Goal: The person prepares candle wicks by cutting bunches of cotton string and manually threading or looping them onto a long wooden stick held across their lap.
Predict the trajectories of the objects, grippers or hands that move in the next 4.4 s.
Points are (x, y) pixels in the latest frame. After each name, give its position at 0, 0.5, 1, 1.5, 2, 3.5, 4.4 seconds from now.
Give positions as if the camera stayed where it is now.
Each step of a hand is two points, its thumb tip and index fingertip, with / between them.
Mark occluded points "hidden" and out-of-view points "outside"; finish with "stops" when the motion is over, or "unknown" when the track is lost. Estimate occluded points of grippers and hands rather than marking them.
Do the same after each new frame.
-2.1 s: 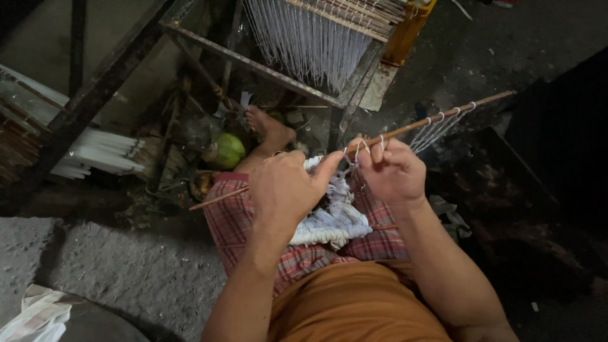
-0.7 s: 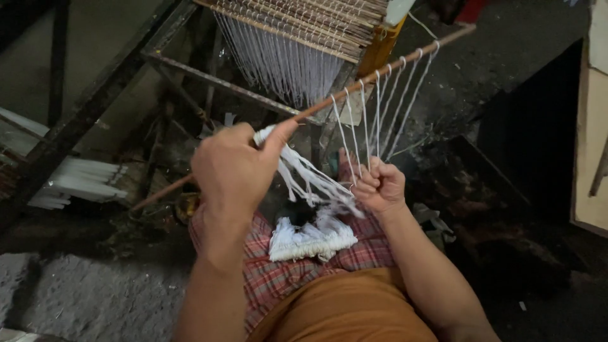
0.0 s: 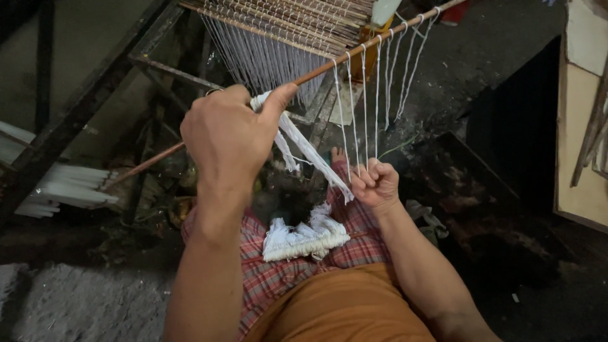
long wooden stick with looped white wicks: (300, 81) (295, 42) (317, 81) (357, 123) (369, 118) (361, 127) (357, 141)
left hand: (290, 89)/(243, 136) (285, 59)/(228, 108) (302, 93)/(262, 134) (351, 136)/(309, 154) (363, 129)/(319, 149) (344, 139)/(325, 123) (324, 156)/(304, 183)
right hand: (380, 168)/(377, 177) (371, 160)/(372, 172) (385, 130)/(386, 127) (416, 114)/(429, 111) (379, 162)/(384, 160) (370, 186)/(384, 185) (335, 166)/(333, 162)

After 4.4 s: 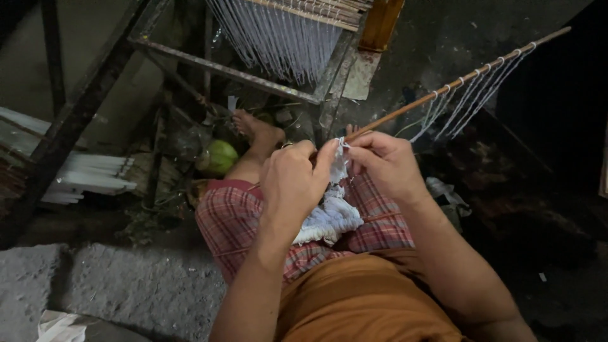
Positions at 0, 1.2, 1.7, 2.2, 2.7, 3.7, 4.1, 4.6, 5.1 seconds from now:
long wooden stick with looped white wicks: (372, 125) (365, 130) (361, 133) (362, 131) (363, 133) (364, 132) (359, 134) (360, 136) (379, 136)
left hand: (336, 143)/(314, 172) (332, 148)/(311, 175) (331, 152)/(308, 173) (328, 153)/(306, 176) (324, 151)/(307, 178) (327, 158)/(308, 177) (323, 151)/(299, 174) (331, 152)/(299, 172) (348, 153)/(309, 172)
right hand: (348, 152)/(346, 148) (359, 140)/(364, 144) (350, 146)/(348, 151) (334, 161)/(334, 159) (336, 154)/(336, 157) (352, 147)/(348, 152) (370, 139)/(364, 142) (376, 139)/(372, 144) (402, 147)/(399, 155)

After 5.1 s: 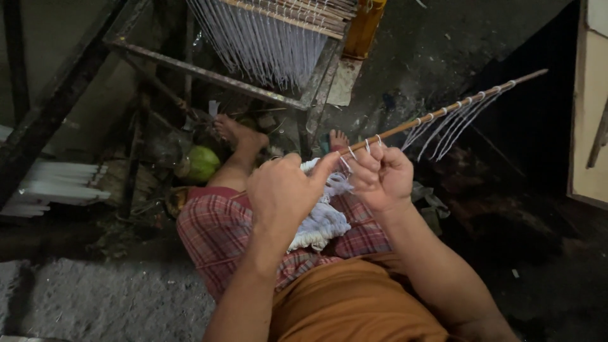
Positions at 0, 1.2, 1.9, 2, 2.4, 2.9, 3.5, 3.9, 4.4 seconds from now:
long wooden stick with looped white wicks: (366, 143) (372, 98) (377, 64) (374, 63) (378, 60) (371, 58) (381, 92) (389, 81) (400, 82)
left hand: (336, 160)/(297, 179) (320, 129)/(273, 157) (319, 100)/(270, 137) (319, 97)/(271, 137) (321, 85)/(272, 136) (325, 85)/(271, 138) (333, 121)/(288, 154) (335, 117)/(287, 150) (330, 117)/(303, 131)
right hand: (387, 153)/(384, 161) (396, 160)/(395, 169) (401, 155)/(400, 169) (403, 155)/(402, 169) (394, 154)/(396, 167) (380, 145)/(381, 156) (360, 116)/(370, 108) (349, 151)/(354, 153) (351, 188)/(352, 180)

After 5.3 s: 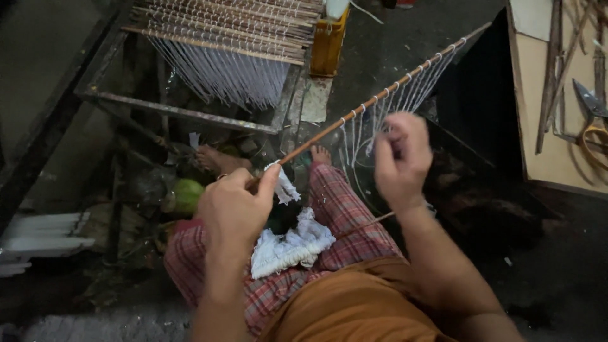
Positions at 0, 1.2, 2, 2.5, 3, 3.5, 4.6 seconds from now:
long wooden stick with looped white wicks: (353, 114) (338, 119) (339, 125) (337, 127) (332, 124) (335, 127) (338, 132)
left hand: (281, 171)/(255, 191) (277, 164)/(266, 186) (284, 169)/(264, 193) (283, 170)/(264, 198) (272, 166)/(260, 203) stops
right hand: (378, 130)/(377, 117) (294, 166)/(291, 163) (299, 168)/(296, 168) (303, 165)/(304, 171) (293, 171)/(292, 169) (291, 177)/(293, 178) (316, 156)/(312, 160)

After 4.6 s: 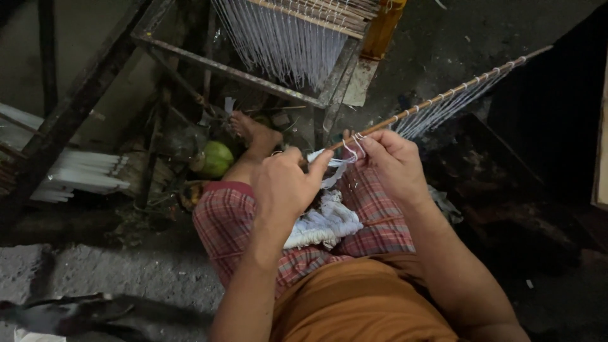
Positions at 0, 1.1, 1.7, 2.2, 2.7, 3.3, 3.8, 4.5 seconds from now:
long wooden stick with looped white wicks: (399, 118) (436, 108) (440, 57) (419, 3) (424, 50) (424, 83) (422, 85) (423, 90)
left hand: (331, 156)/(301, 175) (338, 154)/(308, 173) (324, 117)/(300, 139) (304, 74)/(276, 102) (325, 114)/(300, 134) (329, 140)/(309, 142) (326, 146)/(313, 140) (318, 165)/(329, 147)
right hand: (366, 140)/(361, 144) (406, 141)/(405, 147) (395, 154)/(390, 164) (382, 151)/(381, 161) (381, 147)/(385, 134) (374, 135)/(379, 102) (345, 153)/(342, 150) (362, 128)/(356, 135)

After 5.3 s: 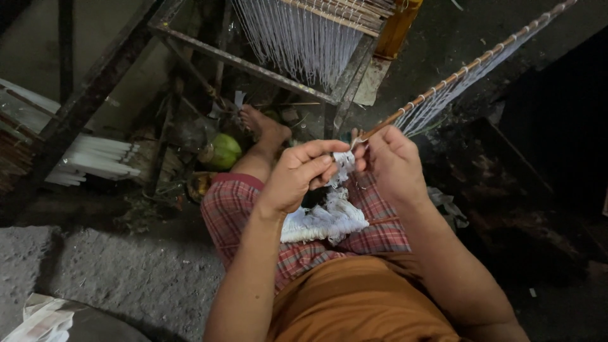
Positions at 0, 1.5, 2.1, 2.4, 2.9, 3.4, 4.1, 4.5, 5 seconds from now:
long wooden stick with looped white wicks: (439, 87) (442, 89) (442, 54) (429, 46) (439, 73) (440, 78) (446, 85) (448, 76) (430, 56)
left hand: (330, 158)/(344, 144) (324, 163)/(340, 144) (311, 147)/(327, 124) (312, 137)/(330, 114) (328, 148)/(345, 129) (329, 153)/(345, 138) (331, 154)/(344, 143) (326, 153)/(338, 141) (305, 137)/(319, 121)
right hand: (370, 136)/(362, 141) (390, 132)/(385, 136) (359, 162)/(357, 154) (374, 176)/(376, 167) (357, 145)/(351, 147) (379, 131)/(370, 135) (357, 147)/(364, 151) (368, 146)/(361, 143) (353, 167)/(353, 175)

